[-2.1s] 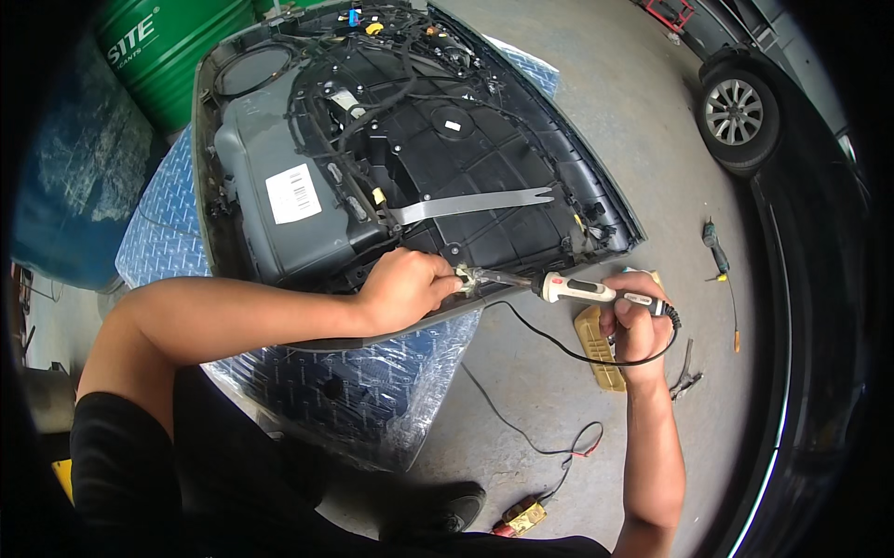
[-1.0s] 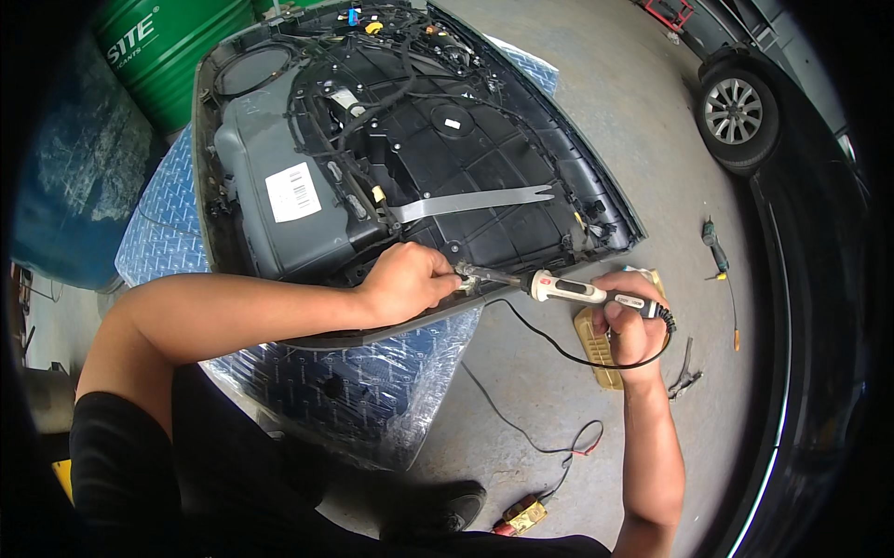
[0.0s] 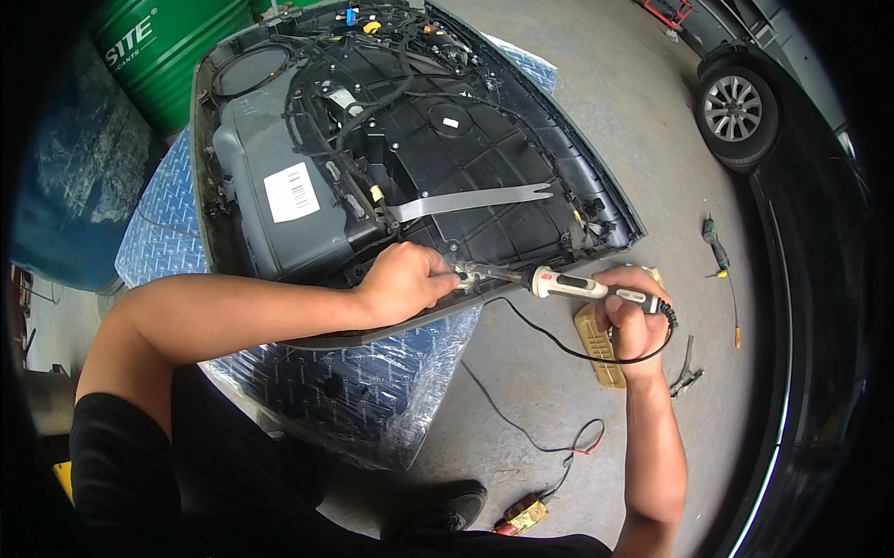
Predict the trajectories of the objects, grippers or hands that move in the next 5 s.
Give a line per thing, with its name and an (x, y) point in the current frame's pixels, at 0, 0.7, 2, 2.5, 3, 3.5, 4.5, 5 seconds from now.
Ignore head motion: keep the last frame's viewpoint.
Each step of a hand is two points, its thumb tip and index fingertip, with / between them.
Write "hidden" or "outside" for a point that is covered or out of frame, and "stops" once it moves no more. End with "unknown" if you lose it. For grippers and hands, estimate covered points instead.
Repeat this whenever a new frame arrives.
right hand: (613, 304)/(597, 282) (618, 303)/(603, 282) (620, 309)/(604, 288) (627, 308)/(611, 287) (625, 317)/(607, 295) (625, 312)/(610, 292) (616, 299)/(600, 282) (621, 296)/(604, 280)

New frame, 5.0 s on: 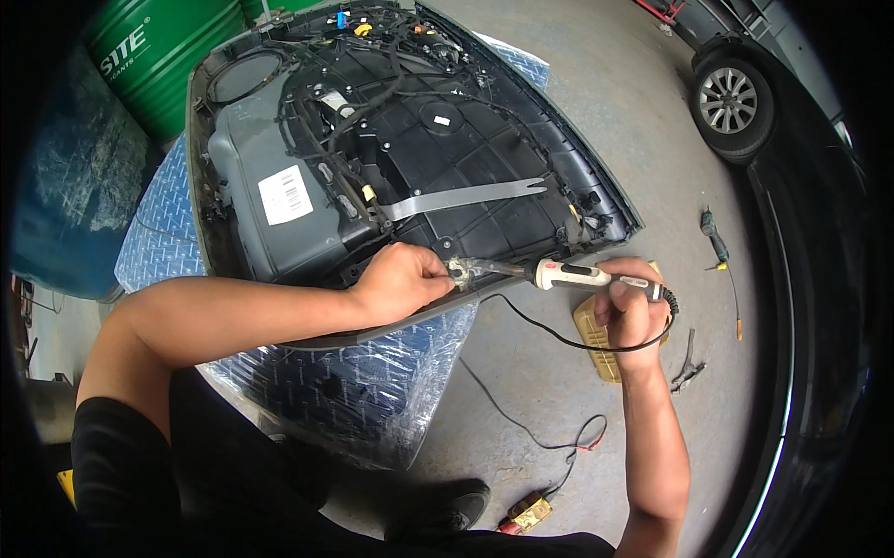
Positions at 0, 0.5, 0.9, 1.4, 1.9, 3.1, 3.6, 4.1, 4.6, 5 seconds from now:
white corded soldering iron: (564, 275) (564, 267) (556, 262) (567, 259) (568, 257) (567, 257) (559, 264) (560, 270) (557, 272) (565, 272)
right hand: (616, 288)/(599, 272) (619, 273)/(600, 260) (610, 266)/(592, 255) (621, 263)/(602, 252) (622, 260)/(603, 249) (623, 259)/(603, 250) (615, 273)/(596, 259) (610, 291)/(593, 266) (608, 293)/(593, 268) (618, 286)/(601, 268)

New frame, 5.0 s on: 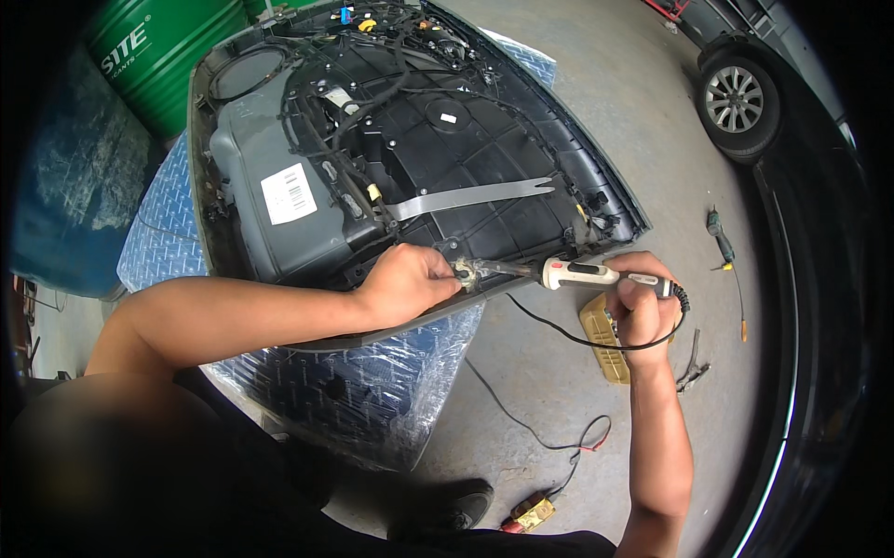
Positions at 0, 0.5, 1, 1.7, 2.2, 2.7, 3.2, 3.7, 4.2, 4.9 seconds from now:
right hand: (626, 288)/(609, 270) (632, 279)/(614, 263) (631, 279)/(612, 261) (630, 284)/(605, 262) (631, 287)/(606, 265) (631, 298)/(608, 273) (634, 284)/(611, 261) (630, 257)/(608, 249) (632, 267)/(611, 254) (633, 275)/(613, 260)

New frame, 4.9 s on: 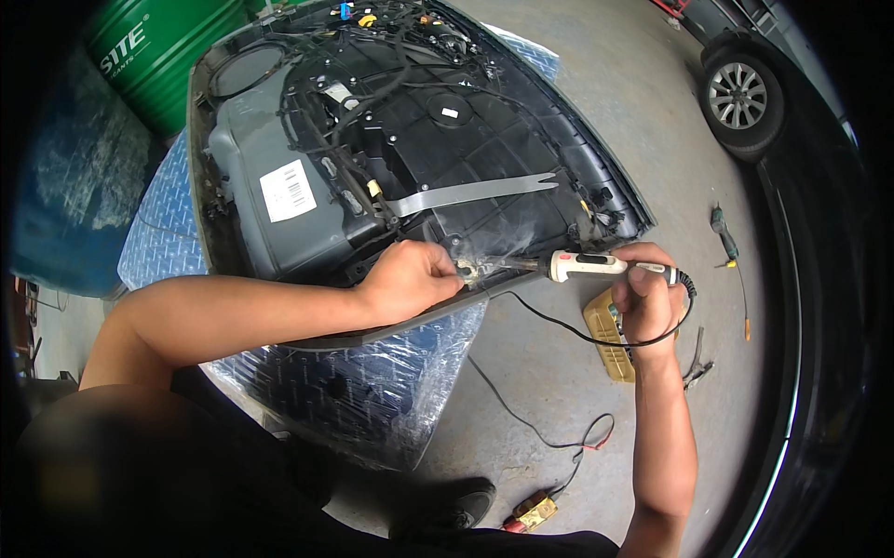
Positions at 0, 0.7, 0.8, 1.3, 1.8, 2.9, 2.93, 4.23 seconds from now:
white corded soldering iron: (580, 264) (582, 269) (586, 270) (595, 271) (584, 285) (584, 274) stops
right hand: (639, 273)/(618, 257) (639, 278)/(619, 264) (640, 281)/(620, 265) (653, 280)/(634, 268) (643, 305)/(621, 283) (641, 281)/(617, 270) stops

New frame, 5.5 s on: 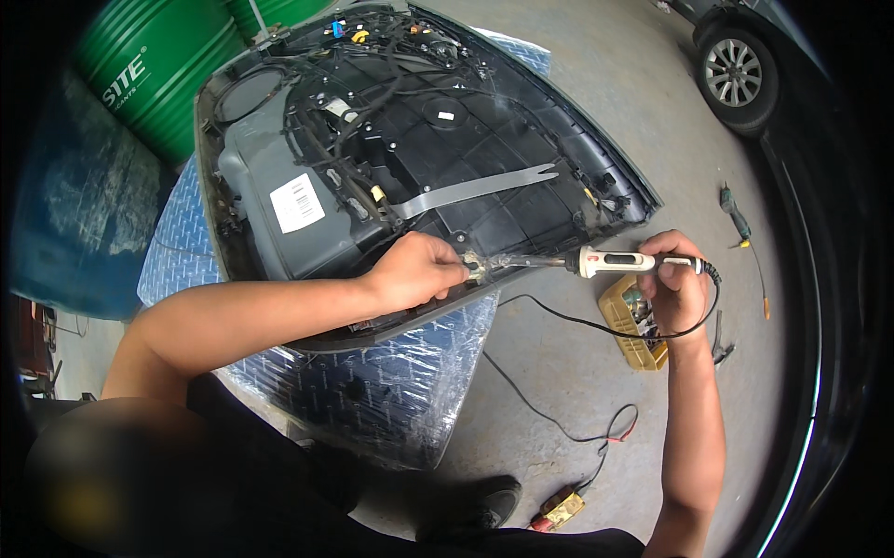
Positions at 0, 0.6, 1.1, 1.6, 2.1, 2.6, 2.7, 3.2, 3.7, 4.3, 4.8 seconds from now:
white corded soldering iron: (605, 261) (590, 271) (586, 270) (588, 270) (587, 269) (585, 269) (585, 270) (604, 256) (623, 186) (580, 241) (579, 237)
right hand: (664, 272)/(640, 255) (650, 288)/(624, 268) (649, 284)/(621, 267) (650, 285)/(623, 266) (648, 281)/(621, 265) (649, 279)/(620, 264) (650, 278)/(620, 263) (676, 258)/(643, 243) (672, 176)/(650, 175) (621, 215)/(602, 226) (619, 210)/(601, 221)

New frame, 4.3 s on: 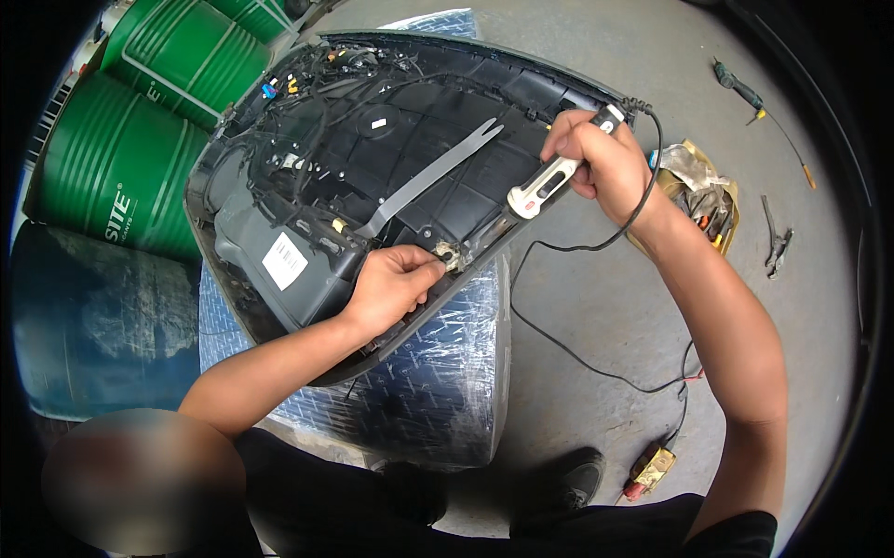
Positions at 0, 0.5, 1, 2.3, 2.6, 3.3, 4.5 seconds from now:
white corded soldering iron: (538, 188) (537, 184) (543, 187) (545, 170) (528, 165) stops
right hand: (569, 139)/(557, 160) (567, 134)/(556, 156) (572, 140)/(560, 159) (569, 121)/(562, 140) (542, 107)/(545, 129) (529, 104)/(536, 132) (538, 105)/(537, 129)

